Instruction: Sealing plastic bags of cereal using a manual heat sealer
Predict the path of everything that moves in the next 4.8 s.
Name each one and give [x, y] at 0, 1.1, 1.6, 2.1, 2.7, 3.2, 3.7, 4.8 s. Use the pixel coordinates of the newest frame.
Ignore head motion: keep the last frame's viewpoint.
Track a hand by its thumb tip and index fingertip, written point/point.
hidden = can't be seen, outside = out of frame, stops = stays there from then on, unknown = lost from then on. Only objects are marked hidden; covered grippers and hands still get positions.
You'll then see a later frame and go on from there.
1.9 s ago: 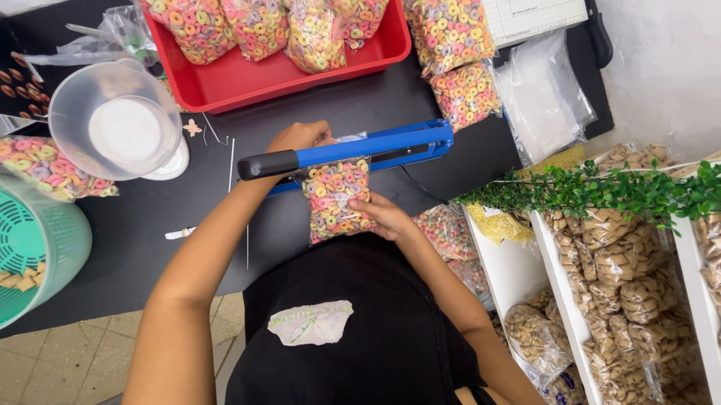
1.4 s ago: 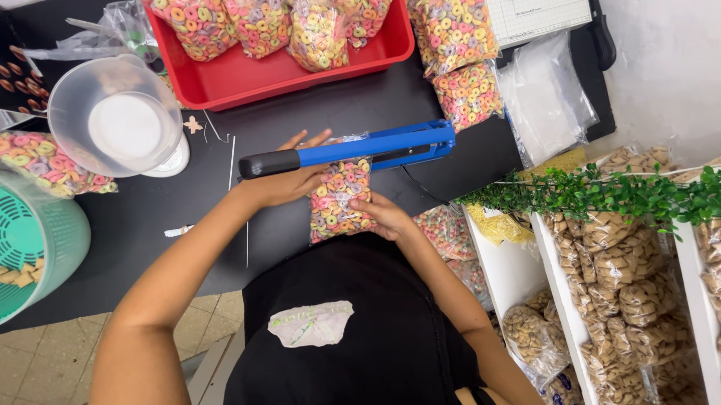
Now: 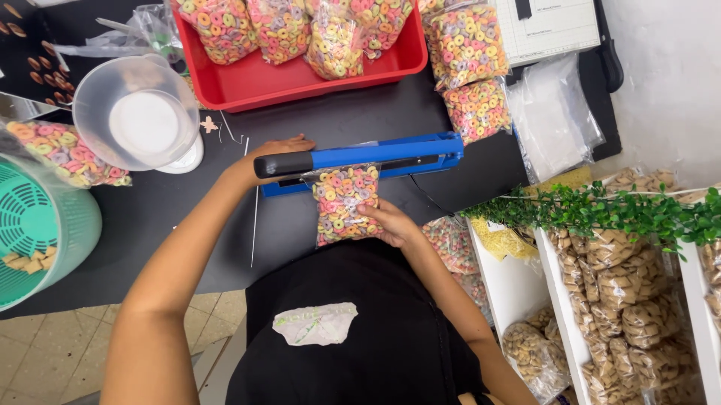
left hand: [306, 172]/[314, 146] [280, 163]/[292, 142] [272, 164]/[284, 144] [271, 165]/[287, 147] [271, 166]/[285, 147] [272, 166]/[286, 147] [271, 166]/[285, 148] [341, 183]/[357, 171]

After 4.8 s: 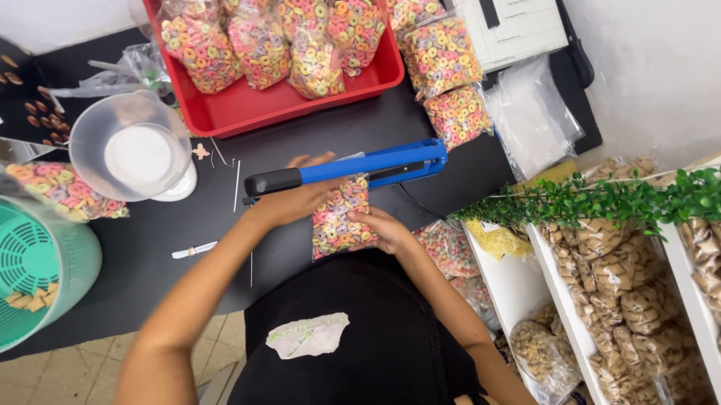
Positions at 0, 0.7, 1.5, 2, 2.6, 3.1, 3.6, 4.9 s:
clear bag of colorful cereal rings: [341, 216] [338, 216] [338, 215] [339, 214] [336, 213] [342, 214] [343, 214] [332, 230]
left hand: [332, 194]/[347, 181] [257, 202]/[257, 196] [253, 214]/[255, 198] [332, 229]/[324, 211] [334, 224]/[325, 211] [335, 226]/[326, 212] [335, 228]/[327, 211] [334, 261]/[315, 223]
right hand: [347, 211]/[346, 212] [345, 213]/[345, 209] [345, 212]/[343, 207] [350, 201]/[348, 206] [300, 237]/[298, 202] [374, 184]/[379, 176] [369, 175]/[369, 179] [361, 214]/[360, 209]

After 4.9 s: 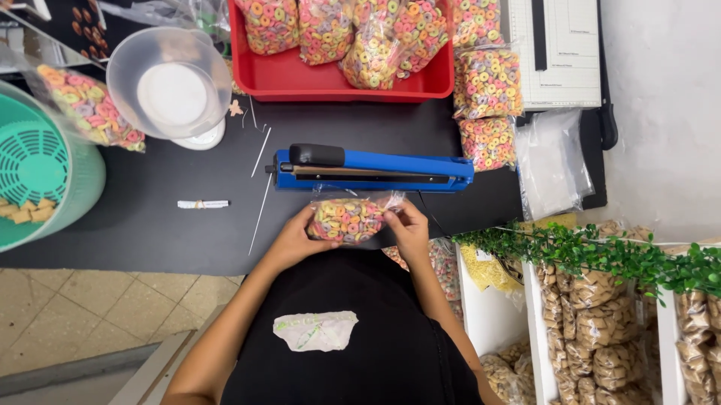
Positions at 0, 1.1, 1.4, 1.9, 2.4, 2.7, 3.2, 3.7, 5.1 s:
clear bag of colorful cereal rings: [348, 219] [336, 212] [337, 212] [336, 212] [337, 211] [337, 209] [340, 210] [340, 209] [326, 210]
left hand: [343, 250]/[332, 208] [314, 208]/[313, 200] [312, 205]/[312, 202] [305, 207]/[305, 196] [306, 203]/[307, 204] [313, 207]/[312, 192] [312, 202]/[313, 194] [313, 204]/[312, 200] [305, 205]/[305, 204]
right hand: [381, 211]/[381, 206] [367, 205]/[366, 209] [368, 205]/[367, 209] [372, 204]/[370, 208] [373, 203]/[370, 206] [380, 200]/[377, 197] [378, 202]/[376, 199] [376, 206]/[376, 205] [382, 208]/[382, 196]

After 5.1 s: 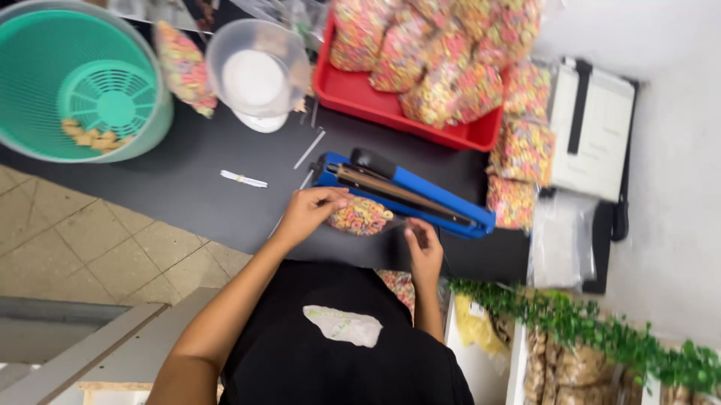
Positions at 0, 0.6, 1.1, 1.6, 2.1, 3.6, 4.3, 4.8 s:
clear bag of colorful cereal rings: [360, 215] [178, 137] [184, 143] [195, 134] stops
clear bag of colorful cereal rings: [431, 99] [431, 99] [431, 99] [431, 99] [452, 86] [359, 230] [357, 233] [355, 227]
left hand: [347, 202]/[347, 202] [149, 150]/[152, 154] [196, 163]/[153, 142] [196, 152]/[162, 135] [189, 184]/[165, 166] [354, 258]/[366, 209] [351, 247]/[365, 210] [346, 242]/[360, 205]
right hand: [408, 229]/[411, 218] [379, 223]/[374, 217] [459, 187]/[456, 184] [444, 97]/[473, 72] [484, 74]/[481, 75] [349, 258]/[382, 211] [352, 252]/[374, 219] [352, 248]/[375, 213]

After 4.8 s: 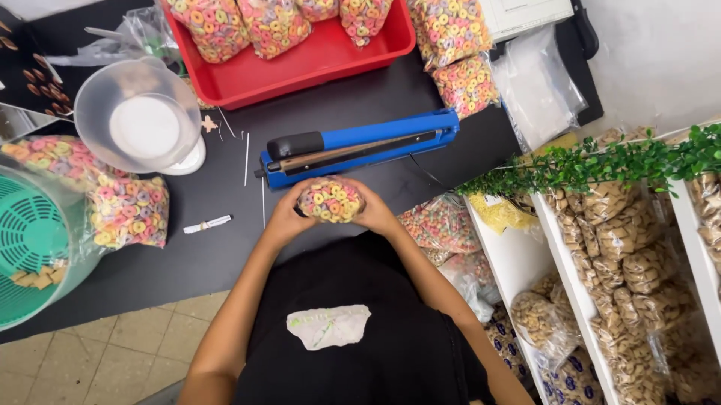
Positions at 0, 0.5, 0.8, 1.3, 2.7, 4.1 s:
clear bag of colorful cereal rings: [330, 200] [324, 200] [324, 200] [326, 198] [324, 211] [318, 208]
left hand: [328, 220]/[319, 180] [318, 220]/[306, 182] [317, 218]/[307, 184] [314, 217]/[304, 186] [293, 194]/[294, 195] [275, 193]/[279, 193]
right hand: [336, 223]/[339, 177] [330, 223]/[333, 178] [329, 220]/[335, 183] [338, 218]/[345, 180] [354, 188]/[355, 188] [360, 192]/[360, 190]

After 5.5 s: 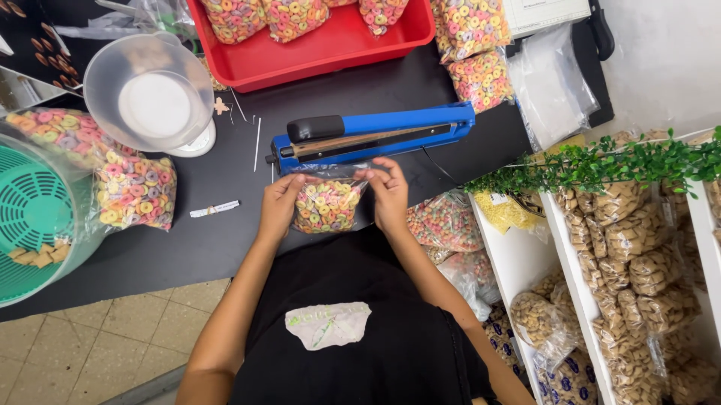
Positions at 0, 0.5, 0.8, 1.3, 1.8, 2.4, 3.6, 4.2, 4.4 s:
left hand: [304, 174]/[314, 175] [304, 175]/[313, 177] [297, 174]/[305, 177] [311, 186]/[310, 178] [314, 180]/[308, 170] [292, 168]/[297, 165] [327, 188]/[324, 176] [330, 193]/[328, 171] [326, 188]/[322, 172]
right hand: [368, 171]/[375, 158] [341, 189]/[352, 152] [352, 180]/[356, 158] [355, 176]/[359, 160] [357, 176]/[360, 160] [372, 171]/[367, 165] [342, 196]/[349, 159] [341, 189]/[344, 165] [342, 190]/[346, 167]

